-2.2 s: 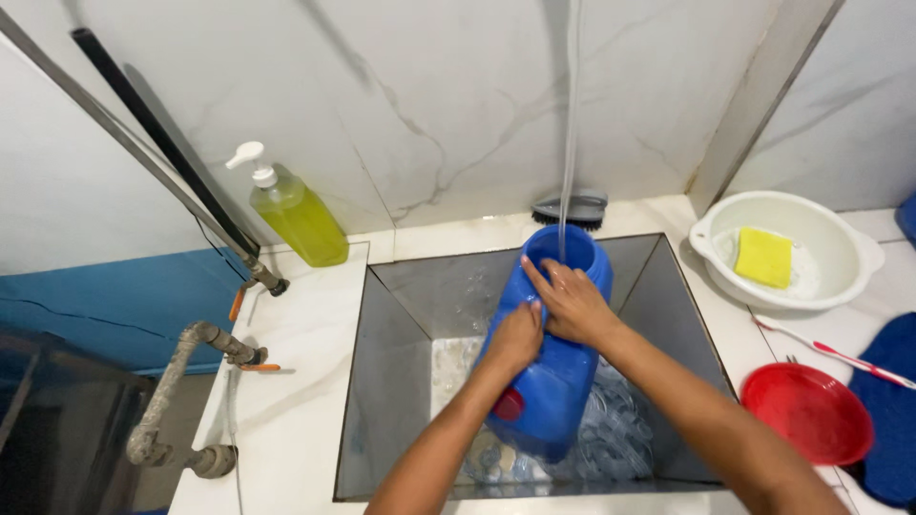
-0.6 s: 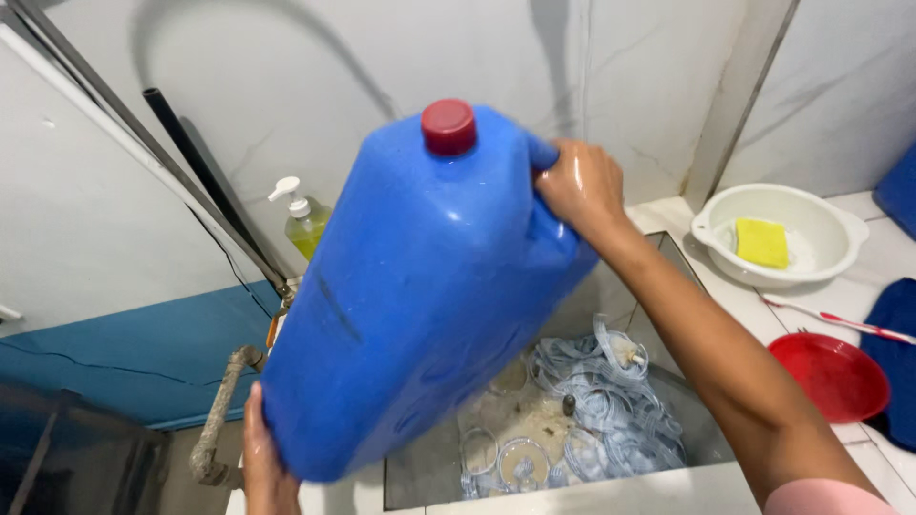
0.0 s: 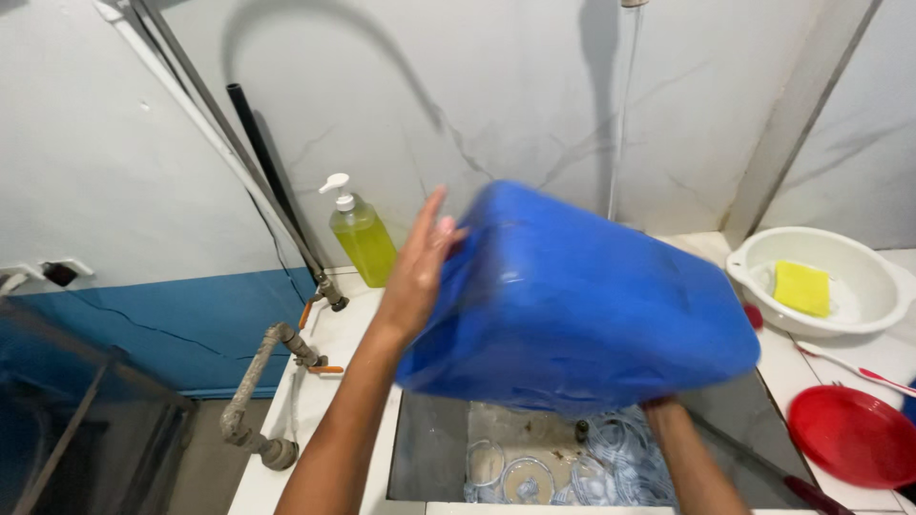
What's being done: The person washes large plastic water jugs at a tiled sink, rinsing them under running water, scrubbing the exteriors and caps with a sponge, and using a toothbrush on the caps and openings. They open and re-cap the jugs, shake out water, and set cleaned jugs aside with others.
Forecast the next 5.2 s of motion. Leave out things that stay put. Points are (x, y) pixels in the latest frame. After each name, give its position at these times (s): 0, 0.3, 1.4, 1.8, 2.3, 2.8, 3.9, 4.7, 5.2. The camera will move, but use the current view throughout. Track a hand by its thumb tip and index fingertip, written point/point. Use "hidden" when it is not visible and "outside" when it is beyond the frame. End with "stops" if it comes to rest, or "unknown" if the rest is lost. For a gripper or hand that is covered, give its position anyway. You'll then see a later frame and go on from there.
blue plastic water jug: (572, 308) (578, 293) (584, 286) (578, 286) (567, 236) (585, 320) (505, 405) (517, 386) (578, 410)
large red lid of the blue jug: (853, 435) (853, 435) (853, 435) (853, 435) (853, 435) (853, 435) (624, 298) (686, 316) (660, 381)
orange valve lever: (328, 369) (320, 366) (294, 355) (322, 372) (332, 373) stops
left hand: (423, 233)/(423, 207) (333, 295)/(329, 299) (307, 349)/(282, 341) (342, 372)/(317, 358) (423, 304)/(417, 289) (375, 285)/(369, 273) (462, 387)/(442, 384) (480, 360)/(467, 352) (575, 379)/(568, 366)
right hand: (633, 310)/(619, 307) (606, 342)/(593, 337) (604, 358)/(596, 346) (597, 360)/(591, 345) (584, 334)/(577, 314) (739, 334)/(754, 306) (640, 348)/(614, 334) (717, 285)/(711, 282) (638, 366)/(651, 328)

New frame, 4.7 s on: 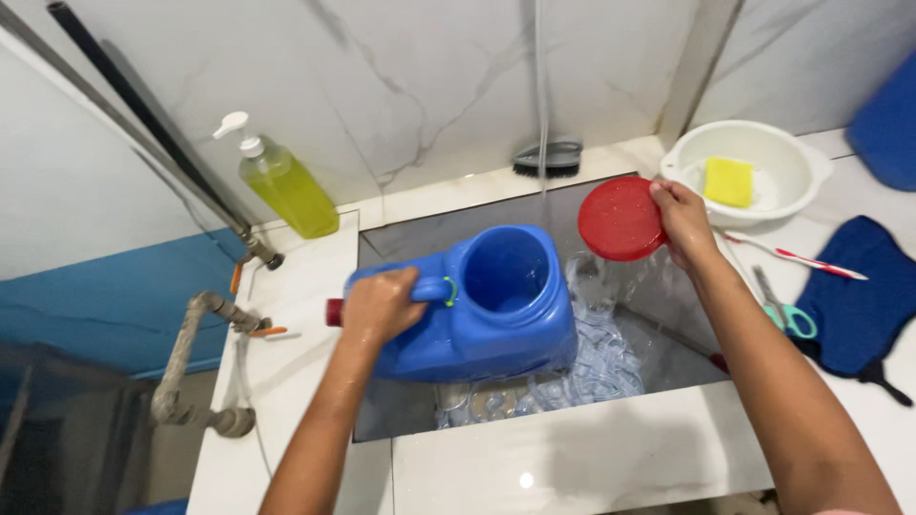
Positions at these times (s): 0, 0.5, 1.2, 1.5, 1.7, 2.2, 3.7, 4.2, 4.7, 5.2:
blue plastic water jug: (465, 312) (527, 328) (801, 191) outside outside outside hidden hidden hidden hidden
large red lid of the blue jug: (623, 219) (599, 285) outside outside outside hidden hidden hidden hidden hidden
left hand: (425, 293)/(410, 287) (522, 297)/(514, 285) (770, 60)/(731, 24) outside outside outside outside outside outside outside
right hand: (652, 184)/(646, 182) (580, 275)/(591, 236) (847, 324)/outside (896, 391)/outside outside outside outside outside outside outside

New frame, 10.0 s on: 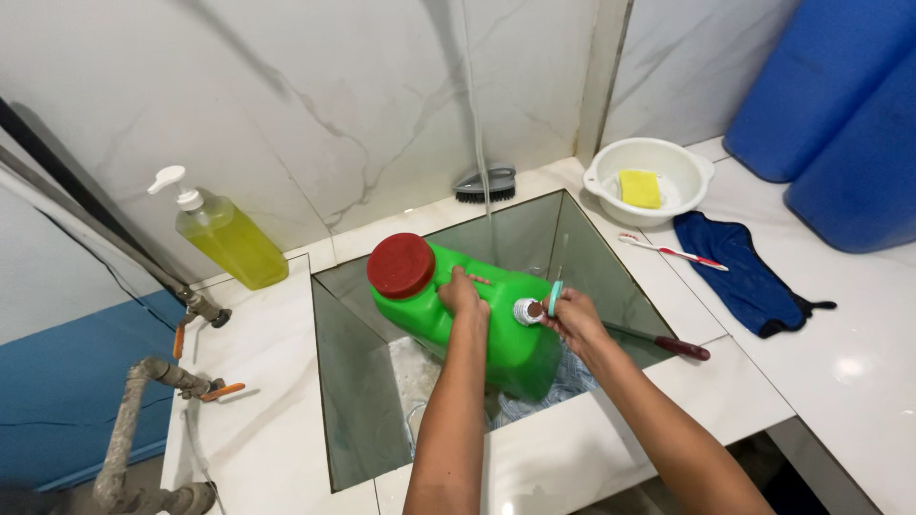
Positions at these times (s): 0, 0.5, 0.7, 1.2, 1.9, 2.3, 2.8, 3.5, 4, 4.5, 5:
green plastic water jug: (472, 322) (463, 322) (473, 322) (472, 332) (502, 324) (506, 328) (487, 344) (460, 340) (442, 349) stops
large red lid of the green jug: (401, 266) (404, 283) (409, 272) (407, 260) (531, 253) (535, 263) (521, 259) (400, 268) (363, 294) stops
teal-handled scissors: (555, 290) (550, 292) (590, 260) (689, 282) (684, 291) stops
yellow sponge: (640, 189) (640, 189) (640, 189) (640, 189) (609, 182) (547, 226) (464, 285) (428, 341) (473, 378) (470, 336) (480, 326)
small white plastic cap seal: (527, 310) (537, 305) (579, 268) hidden hidden hidden hidden hidden hidden hidden hidden
left hand: (457, 261)/(463, 266) (463, 254)/(474, 259) (469, 254)/(481, 260) (446, 292)/(450, 300) (502, 314)/(486, 260) (513, 307)/(493, 287) (487, 319)/(464, 316) (408, 308)/(389, 322) (377, 323)/(360, 341) (376, 339)/(360, 357) (375, 334)/(369, 357)
right hand: (540, 299)/(543, 294) (559, 298)/(566, 284) (587, 275)/(600, 259) (694, 300)/(701, 290) (596, 186)/(598, 174) (509, 240)/(508, 235) (465, 271)/(463, 269) (444, 364)/(432, 356) (458, 375)/(454, 380) (467, 354)/(459, 332) (470, 338)/(477, 323)

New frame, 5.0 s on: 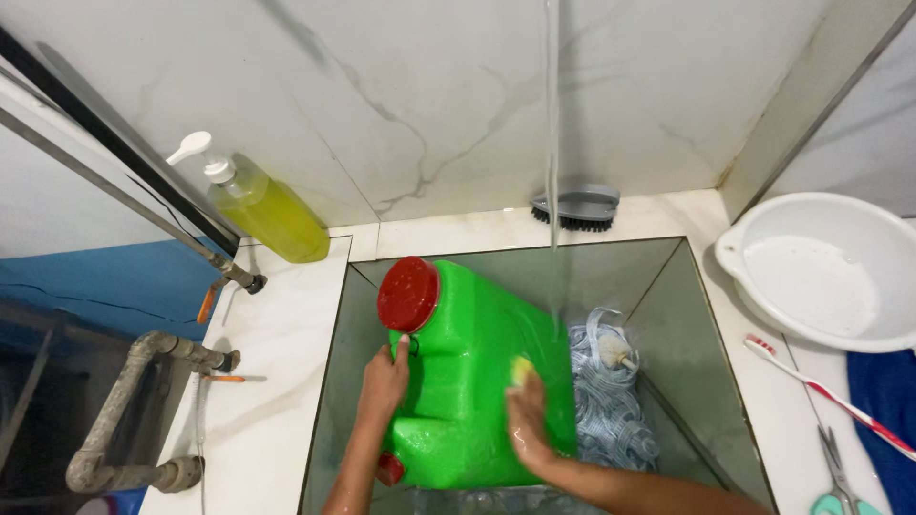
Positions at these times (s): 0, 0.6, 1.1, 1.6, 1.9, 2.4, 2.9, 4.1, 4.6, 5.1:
green plastic water jug: (475, 379) (502, 396) (493, 395) (501, 393) (481, 391) (485, 374) (507, 378) (528, 382) (515, 377) (532, 371)
large red lid of the green jug: (408, 295) (465, 399) (420, 440) (388, 439) (400, 442) (418, 422) (472, 390) (582, 329) (512, 277) (575, 275)
yellow sponge: (521, 373) hidden hidden (541, 299) (507, 351) (509, 343) (525, 352) (772, 239) (794, 281) (794, 281)
left hand: (408, 337)/(399, 355) (429, 329)/(414, 311) (453, 345)/(439, 312) (462, 360)/(446, 334) (423, 327)/(413, 321) (435, 312)/(421, 308) (463, 286)/(433, 267) (510, 331)/(495, 341) (482, 321)/(466, 330) (521, 319)/(502, 299)
right hand: (512, 371)/(526, 352) (546, 340)/(531, 348) (457, 269)/(460, 272) (536, 282)/(531, 287) (500, 353)/(517, 325) (505, 363)/(515, 334) (521, 358)/(524, 326) (758, 243)/(752, 239) (539, 224)/(534, 235) (546, 213)/(540, 227)

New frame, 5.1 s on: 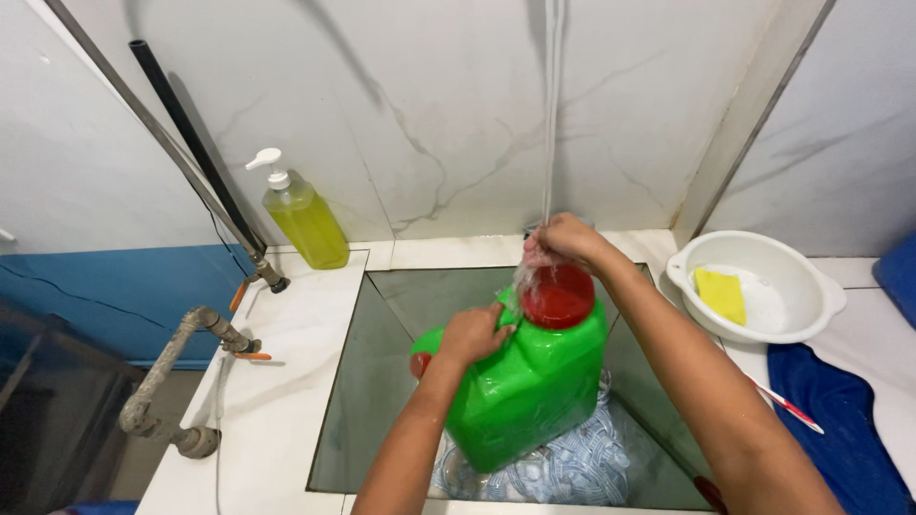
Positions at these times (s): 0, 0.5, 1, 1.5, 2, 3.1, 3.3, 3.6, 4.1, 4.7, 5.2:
green plastic water jug: (518, 375) (545, 361) (553, 356) (505, 370) (535, 371) (542, 378) (530, 380) (543, 387) (555, 393) (518, 373) (513, 370)
large red lid of the green jug: (557, 293) (599, 297) (601, 295) (523, 284) (583, 296) (601, 321) (612, 285) (546, 267) (533, 267) (562, 289) (744, 434)
left hand: (511, 328)/(496, 312) (567, 297)/(565, 281) (567, 282)/(567, 271) (490, 323)/(477, 303) (542, 308)/(526, 305) (540, 345)/(527, 325) (516, 340)/(515, 323) (525, 364)/(527, 356) (549, 381)/(546, 366) (517, 324)/(502, 306) (512, 323)/(489, 321)
right hand: (535, 241)/(530, 252) (540, 234)/(526, 243) (541, 243)/(532, 258) (546, 253)/(543, 264) (537, 218)/(543, 229) (576, 347)/(566, 287) (604, 281)/(585, 254) (570, 253)/(568, 238) (565, 236)/(551, 255) (576, 274)/(564, 258) (650, 327)/(652, 325)

